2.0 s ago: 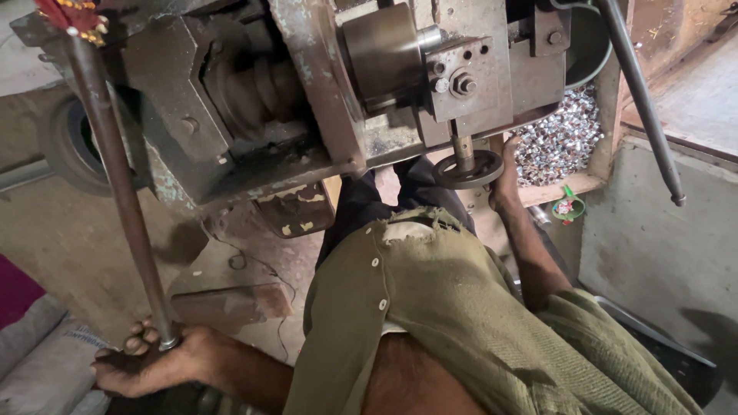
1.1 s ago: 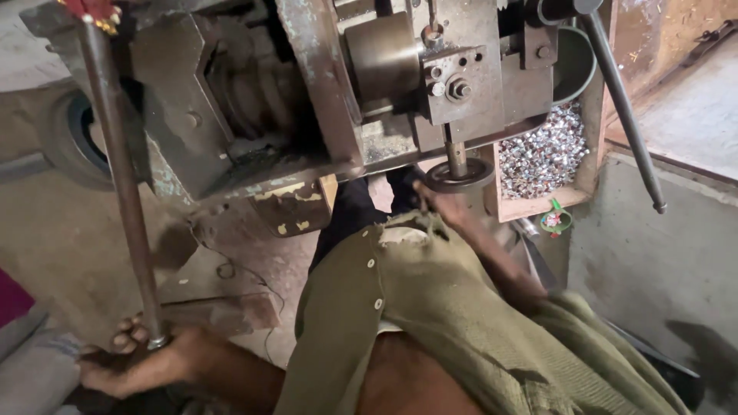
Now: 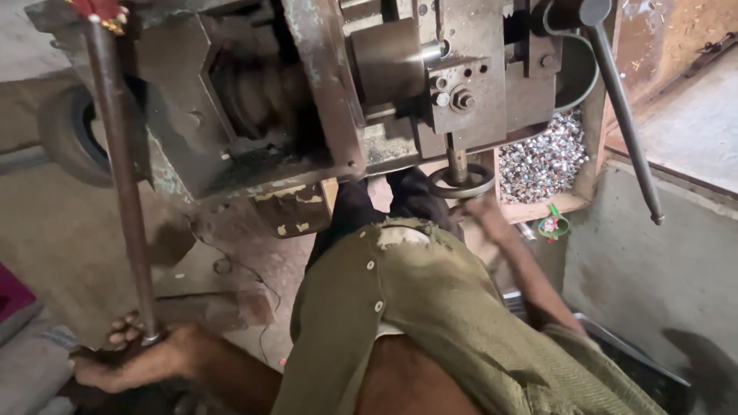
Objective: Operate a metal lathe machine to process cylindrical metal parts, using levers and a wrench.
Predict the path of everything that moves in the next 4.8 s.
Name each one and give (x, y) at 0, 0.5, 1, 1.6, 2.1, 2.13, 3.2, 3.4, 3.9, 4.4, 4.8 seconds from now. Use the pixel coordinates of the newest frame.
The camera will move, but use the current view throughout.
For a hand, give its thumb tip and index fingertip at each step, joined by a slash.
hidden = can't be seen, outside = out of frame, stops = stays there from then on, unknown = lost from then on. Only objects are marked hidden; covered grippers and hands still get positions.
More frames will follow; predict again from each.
left hand: (76, 373)/(78, 345) (74, 370)/(84, 350) (79, 370)/(87, 348) (78, 362)/(98, 347) (80, 363)/(96, 351) (81, 362)/(97, 349) (126, 332)/(94, 344) (99, 363)/(72, 350) (51, 361)/(66, 338) (58, 364)/(69, 343) (68, 367)/(74, 347)
right hand: (459, 206)/(450, 194) (491, 181)/(468, 193) (513, 164)/(476, 172) (512, 162)/(474, 181) (501, 156)/(474, 173) (501, 155)/(474, 172) (442, 187)/(439, 186) (437, 183)/(441, 181) (432, 193)/(432, 181) (501, 162)/(470, 180) (502, 161)/(468, 169)

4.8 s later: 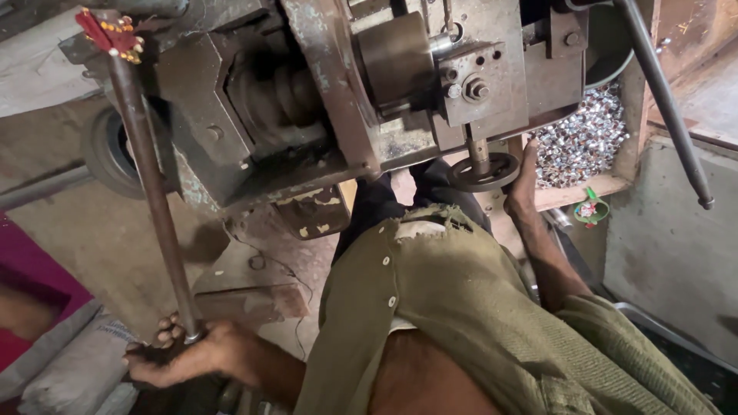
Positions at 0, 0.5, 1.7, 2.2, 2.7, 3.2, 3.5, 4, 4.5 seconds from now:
long metal lever: (155, 198) (154, 202) (168, 189) (153, 197) (161, 191) stops
left hand: (130, 365)/(134, 346) (129, 363)/(136, 340) (154, 369)/(148, 353) (125, 373)/(142, 350) (127, 364)/(132, 342) (131, 367)/(136, 345) (132, 368)/(132, 346) (133, 368)/(136, 348) (147, 378)/(142, 344)
right hand: (536, 146)/(499, 156) (529, 142)/(492, 159) (475, 181)/(472, 172) (503, 189)/(493, 189) (534, 152)/(500, 160) (542, 144)/(496, 153) (537, 139)/(494, 161) (522, 138)/(492, 151) (456, 185)/(459, 202)

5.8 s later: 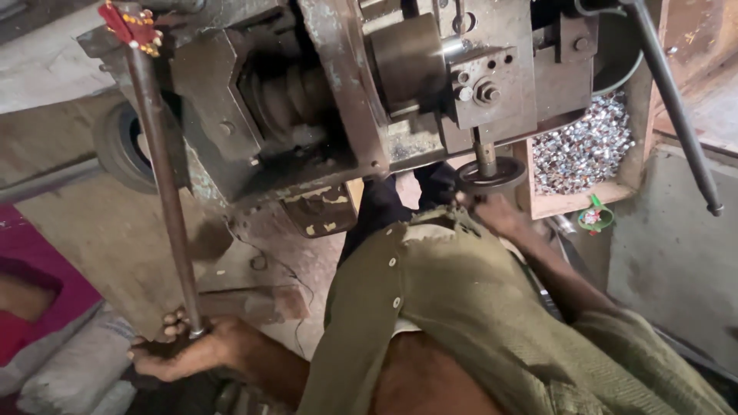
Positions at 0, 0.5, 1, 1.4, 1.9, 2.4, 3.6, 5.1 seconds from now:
left hand: (137, 359)/(137, 336) (138, 358)/(140, 335) (139, 359)/(140, 336) (143, 359)/(141, 339) (168, 357)/(146, 344) (178, 334)/(150, 342) (141, 363)/(136, 337) (137, 357)/(148, 332)
right hand: (466, 197)/(464, 185) (551, 150)/(506, 158) (545, 145)/(510, 166) (536, 144)/(499, 161) (465, 189)/(474, 193) (466, 185)/(467, 181) (544, 148)/(504, 156) (508, 179)/(493, 193)

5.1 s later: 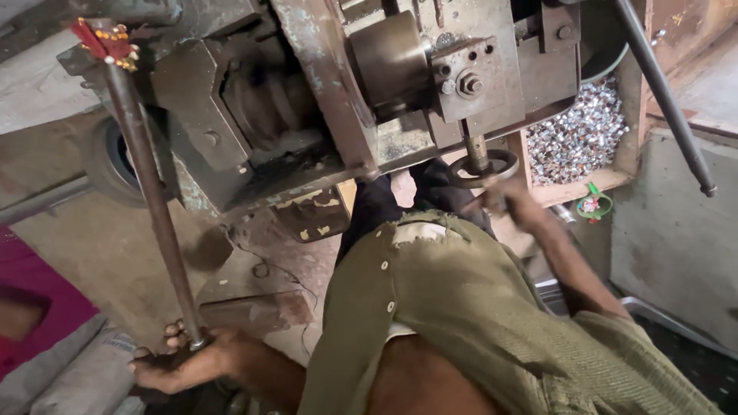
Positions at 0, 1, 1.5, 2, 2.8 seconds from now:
long metal lever: (156, 205) (181, 199) (225, 187) (285, 264) (243, 226)
lathe handwheel: (482, 168) (494, 160) (508, 147) stops
left hand: (134, 374)/(144, 349) (180, 370)/(176, 346) (283, 304)/(285, 302) (334, 279)/(301, 262) (286, 282)/(271, 263)
right hand: (496, 174)/(483, 189) (467, 177)/(468, 167) (551, 154)/(548, 149) (529, 192)/(534, 194) (514, 202)/(523, 199)

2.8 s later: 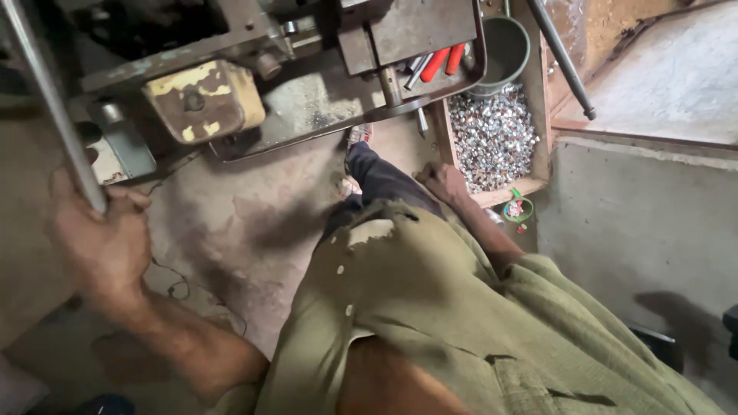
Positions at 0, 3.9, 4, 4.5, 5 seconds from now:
long metal lever: (55, 106) hidden hidden (36, 105) (46, 116)
left hand: (117, 191)/(99, 166) (69, 172)/(76, 188) (69, 165)/(81, 187) (72, 164)/(62, 175) (83, 174)/(65, 172)
right hand: (417, 181)/(426, 181) outside outside outside outside

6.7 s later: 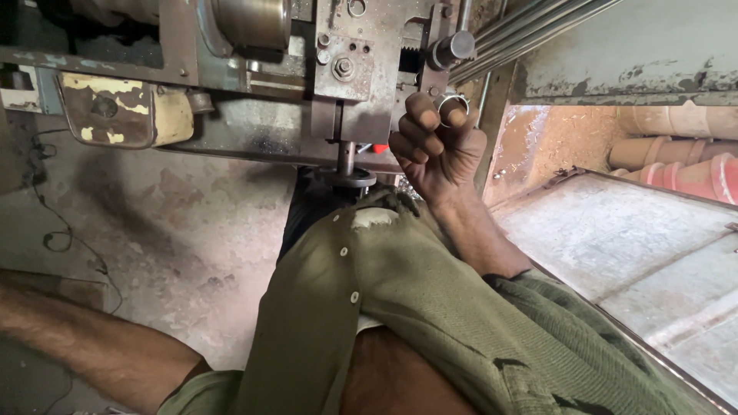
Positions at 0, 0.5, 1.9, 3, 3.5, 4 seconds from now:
small shiny metal ring: (453, 112) (481, 101) (415, 62) (403, 74) hidden hidden
right hand: (477, 115)/(459, 129) (499, 99)/(470, 118) (436, 68)/(431, 49) (400, 85)/(409, 64) (398, 47)/(396, 33) (393, 1)/outside

